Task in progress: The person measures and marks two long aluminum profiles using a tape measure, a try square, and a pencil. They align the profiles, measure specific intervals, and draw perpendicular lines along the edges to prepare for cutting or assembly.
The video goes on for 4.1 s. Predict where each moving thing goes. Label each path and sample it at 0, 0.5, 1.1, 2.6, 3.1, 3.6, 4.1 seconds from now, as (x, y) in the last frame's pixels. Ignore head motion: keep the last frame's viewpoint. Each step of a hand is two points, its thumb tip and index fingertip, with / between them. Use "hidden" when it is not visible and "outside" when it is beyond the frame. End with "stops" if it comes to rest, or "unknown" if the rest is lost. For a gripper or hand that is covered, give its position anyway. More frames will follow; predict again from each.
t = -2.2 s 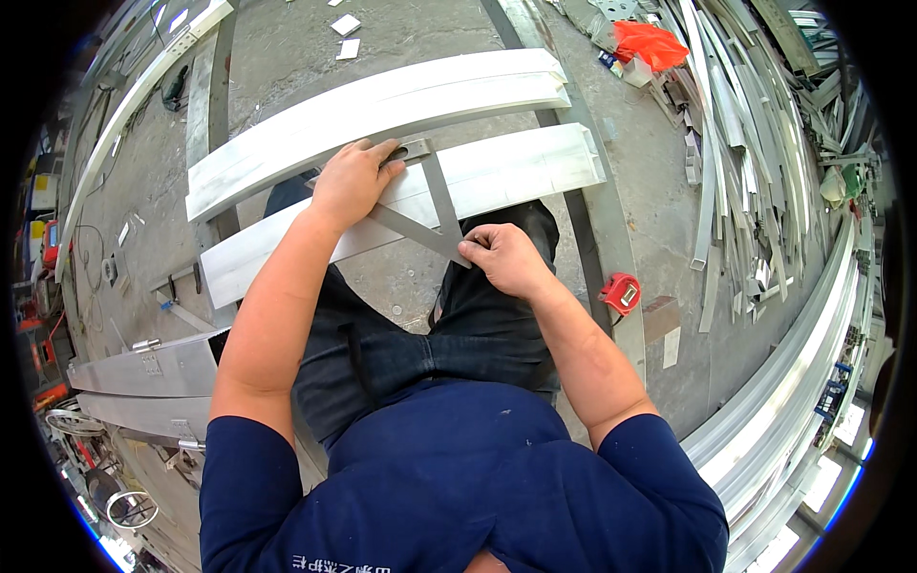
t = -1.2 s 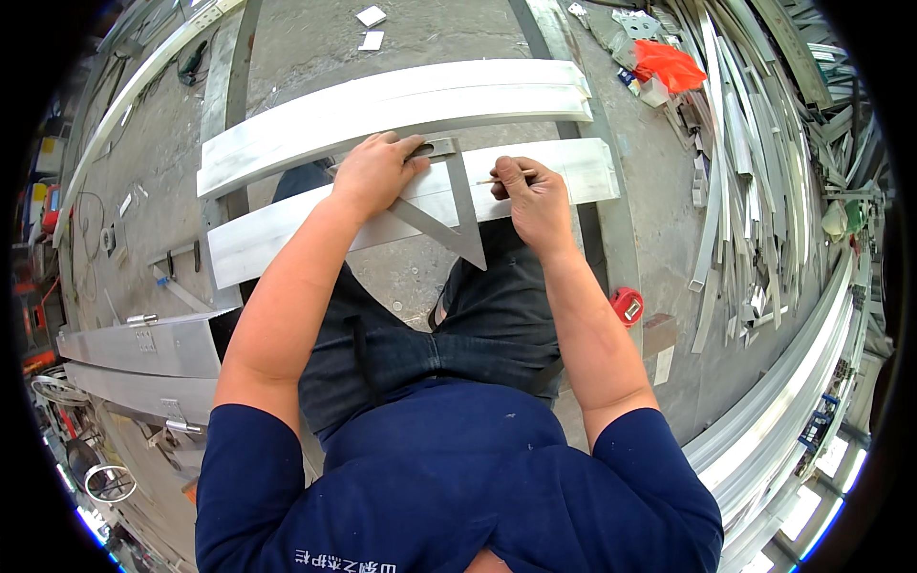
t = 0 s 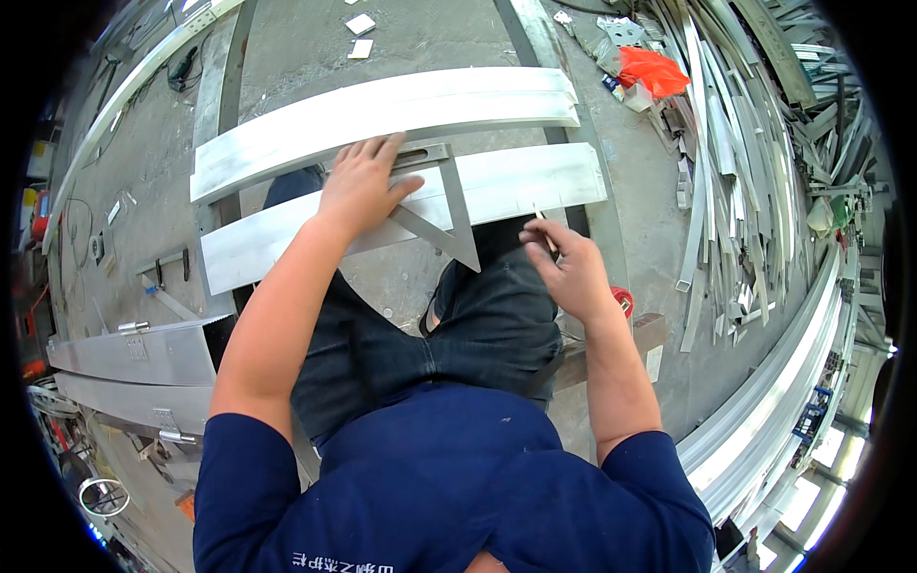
triangular metal try square: (436, 205) (427, 201) (433, 200) (423, 196) (423, 196) (362, 217) (340, 231)
short pencil: (546, 229) (504, 154) (505, 156) (506, 150) (499, 149) stops
plain aluminum profile: (408, 203) (393, 208) (400, 204) (391, 188) (395, 202) (401, 206) (391, 208)
hinged aluminum profile assembly: (136, 375) (136, 375) (136, 375) (154, 447) (131, 412) stops
left hand: (412, 181)/(396, 134) (331, 269)/(295, 189) (407, 236)/(373, 165) (258, 445)/(251, 429) (374, 246)/(361, 216) (358, 171)/(351, 155) (333, 188)/(329, 169)
right hand: (525, 254)/(527, 228) (491, 209)/(494, 144) (493, 178)/(489, 150) (495, 171)/(491, 143) (488, 173)/(488, 147) stops

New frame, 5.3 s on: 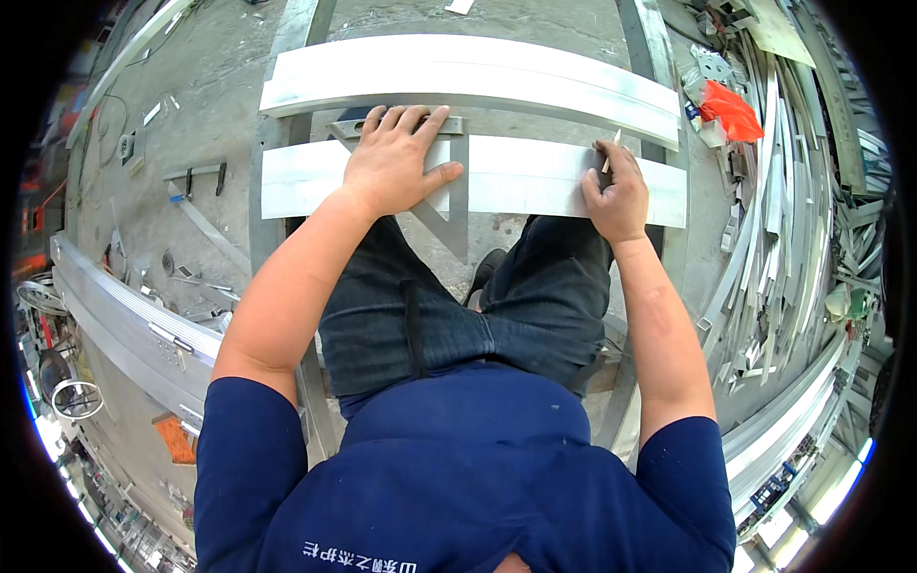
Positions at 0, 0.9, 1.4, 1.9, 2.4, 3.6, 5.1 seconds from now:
triangular metal try square: (434, 179) (438, 185) (439, 188) (441, 187) (441, 187) (374, 188) (389, 188)
short pencil: (612, 152) (507, 153) (505, 154) (500, 153) (497, 153) (517, 137) (516, 137)
left hand: (456, 167)/(439, 107) (457, 165)/(438, 111) (452, 155)/(439, 111) (456, 164)/(442, 108) (457, 163)/(442, 108) (381, 134)/(379, 112) (390, 134)/(389, 113)
right hand: (594, 173)/(598, 145) (499, 155)/(495, 145) (497, 158)/(493, 147) (492, 156)/(488, 145) (489, 159)/(486, 145) (501, 165)/(504, 134) (501, 165)/(504, 134)

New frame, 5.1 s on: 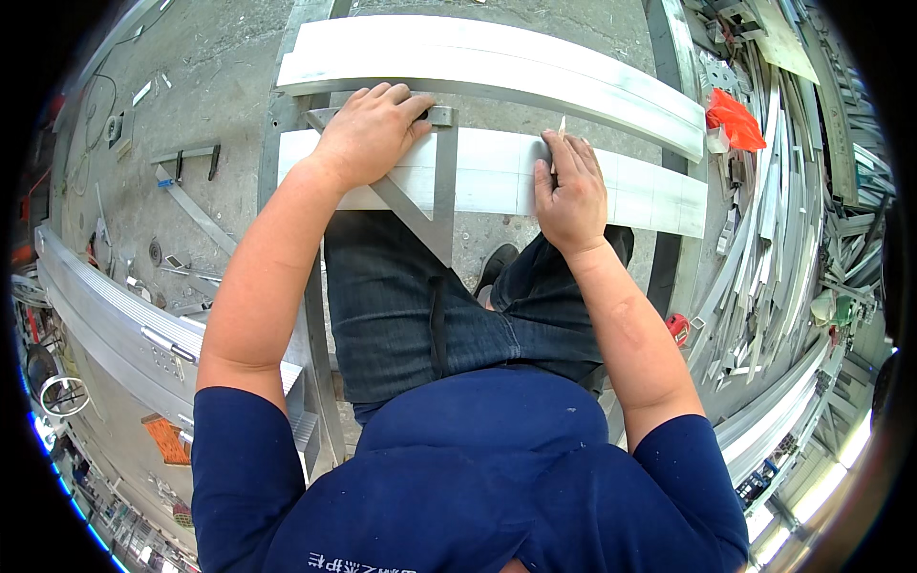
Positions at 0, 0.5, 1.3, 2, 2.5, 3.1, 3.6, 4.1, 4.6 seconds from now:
triangular metal try square: (420, 180) (420, 181) (423, 184) (424, 185) (422, 176) (359, 180) stops
short pencil: (559, 138) (559, 138) (501, 141) (484, 270) (517, 122) stops
left hand: (425, 122)/(423, 99) (430, 135)/(428, 96) (441, 164)/(439, 97) (443, 163)/(437, 100) (433, 139)/(431, 96) (372, 129)/(377, 104) (373, 128)/(379, 102) (374, 129)/(379, 103) (387, 162)/(379, 96)
right hand: (541, 165)/(547, 133) (541, 164)/(547, 132) (495, 147)/(489, 131) (498, 269)/(484, 258) (479, 170)/(507, 122) stops

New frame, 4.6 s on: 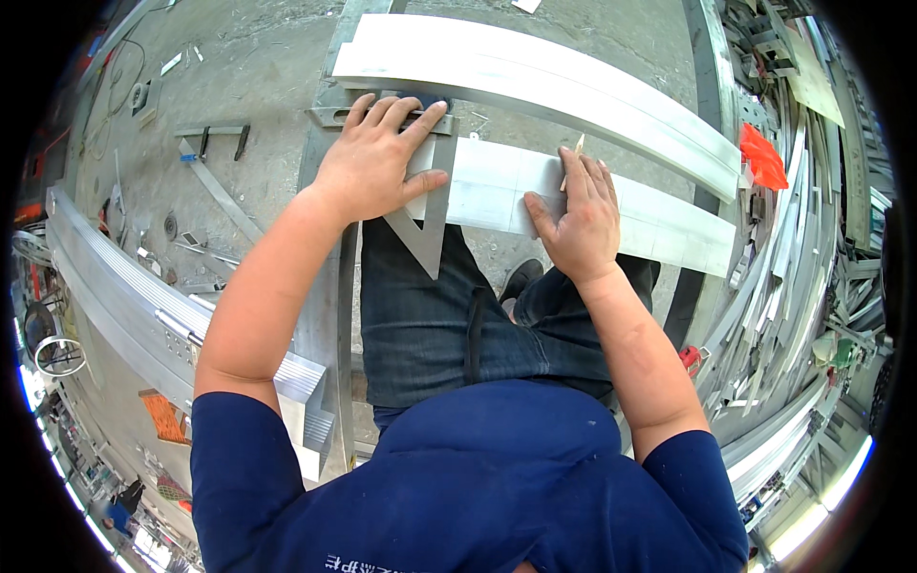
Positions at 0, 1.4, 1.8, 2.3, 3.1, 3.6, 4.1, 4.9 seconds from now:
triangular metal try square: (415, 191) (467, 167) (463, 170) (468, 173) (438, 182) (417, 182) (382, 186) (354, 188)
short pencil: (575, 155) (522, 260) (560, 155) (567, 151) (564, 144) (548, 142) (540, 143) (541, 145)
left hand: (439, 171)/(439, 103) (480, 169)/(477, 106) (478, 171)/(474, 107) (482, 176)/(475, 111) (463, 177)/(451, 111) (419, 113)/(407, 83) (396, 132)/(397, 110) (359, 141)/(369, 114)
right hand: (531, 196)/(566, 150) (521, 254)/(508, 237) (551, 220)/(559, 134) (559, 214)/(561, 131) (543, 230)/(550, 138) (527, 228)/(534, 135) (517, 230)/(527, 138) (516, 230)/(526, 140)

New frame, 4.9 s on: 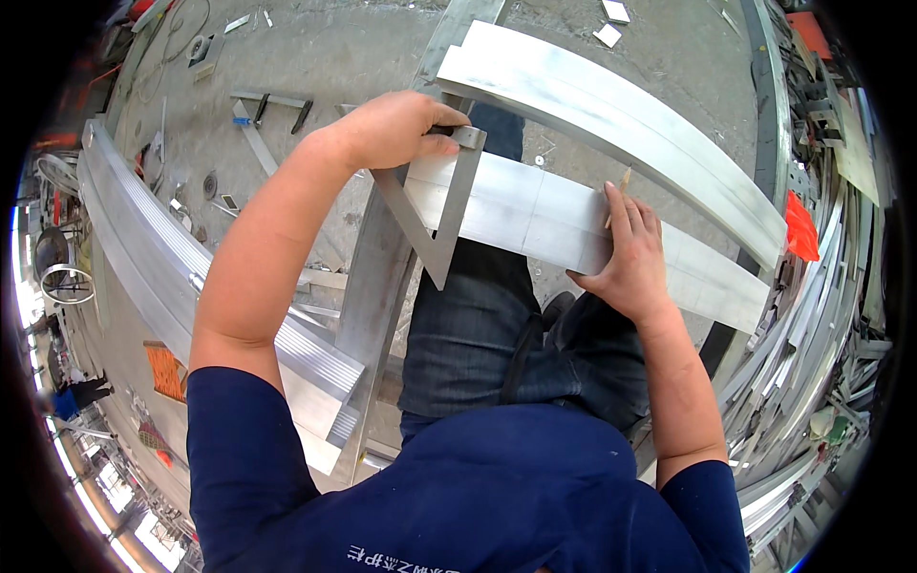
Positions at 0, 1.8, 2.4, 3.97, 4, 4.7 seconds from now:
short pencil: (620, 191) hidden (624, 187) (492, 332) (508, 321) (508, 167)
left hand: (447, 147)/(459, 121) (449, 190)/(464, 116) (442, 198)/(461, 117) (447, 202)/(453, 126) stops

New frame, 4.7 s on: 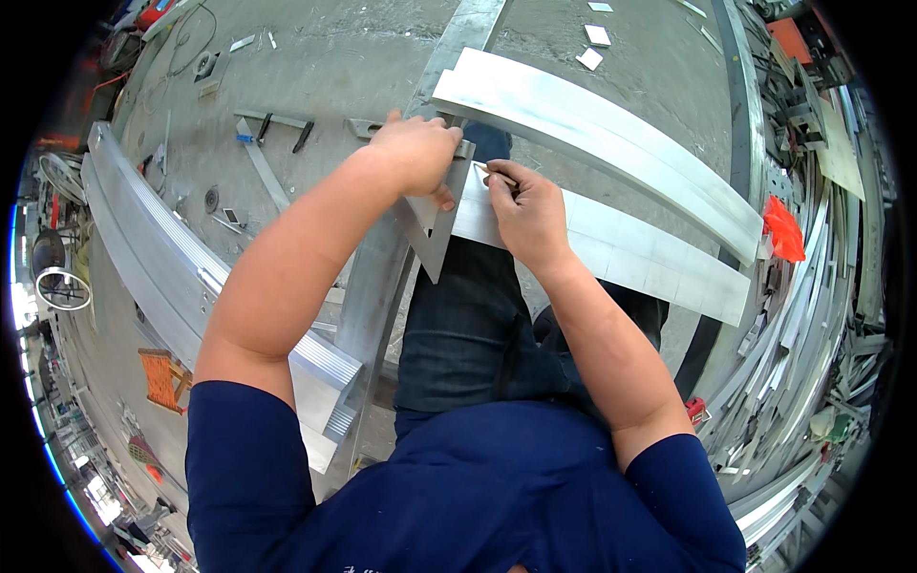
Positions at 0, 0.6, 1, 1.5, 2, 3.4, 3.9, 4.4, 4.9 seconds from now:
triangular metal try square: (431, 202) (434, 206) (408, 191) (571, 334) (729, 416) (598, 490) (627, 476) stops
short pencil: (494, 175) (455, 325) (535, 319) (599, 361) (717, 438) (613, 505) (671, 464) (671, 407) (667, 355)
plain aluminum profile: (580, 232) (580, 232) (580, 232) (580, 232) (601, 225) (586, 206) (589, 203) (612, 190) (645, 46)
left hand: (442, 210)/(444, 144) (442, 207)/(447, 143) (436, 160)/(423, 128) (611, 324)/(579, 286) (579, 302)/(617, 236) (561, 246)/(610, 193) (575, 267)/(624, 204) (578, 224)/(649, 187) (622, 64)/(687, 39)
right hand: (493, 181)/(488, 170) (471, 334)/(459, 320) (543, 341)/(534, 330) (583, 373)/(587, 343) (715, 440)/(715, 435) (600, 489)/(614, 497) (655, 460)/(674, 461) (637, 414)/(664, 402) (632, 375)/(661, 359)

